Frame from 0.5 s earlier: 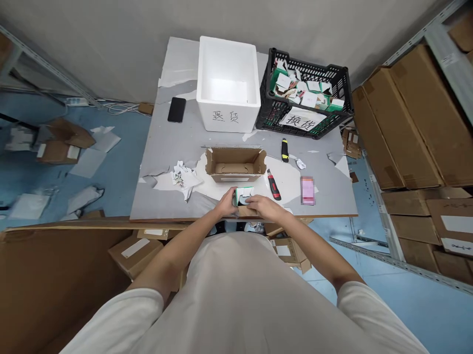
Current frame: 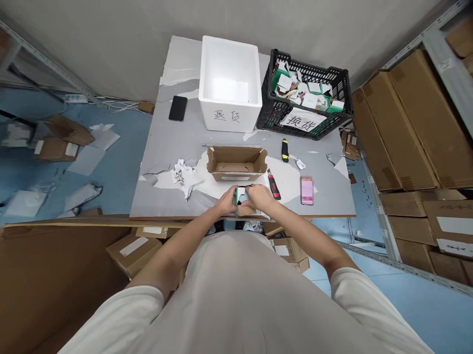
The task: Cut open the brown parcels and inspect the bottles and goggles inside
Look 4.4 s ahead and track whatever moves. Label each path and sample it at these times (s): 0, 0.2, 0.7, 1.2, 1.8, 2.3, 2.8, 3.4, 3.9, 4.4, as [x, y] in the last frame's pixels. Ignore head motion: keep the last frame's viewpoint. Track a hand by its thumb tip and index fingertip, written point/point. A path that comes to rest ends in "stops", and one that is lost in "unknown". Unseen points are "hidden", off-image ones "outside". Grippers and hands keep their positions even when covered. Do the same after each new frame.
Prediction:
light blue bottle: hidden hidden [249, 190] [278, 172] [250, 157] [254, 174] [256, 168] [257, 166] [255, 164] [264, 178]
left hand: [242, 207]/[241, 188] [242, 206]/[241, 188] [242, 207]/[241, 189] [244, 215]/[230, 183] [254, 187]/[237, 165] [245, 199]/[236, 183] [254, 204]/[238, 187] [236, 189]/[248, 184] [233, 187]/[254, 187] [248, 210]/[237, 180]
right hand: [242, 203]/[249, 193] [241, 201]/[249, 193] [247, 200]/[254, 185] [311, 182]/[312, 161] [260, 180]/[247, 173] [283, 147]/[269, 136] [269, 140]/[270, 134] [275, 135]/[270, 129] [273, 136]/[267, 128] [288, 176]/[292, 160]

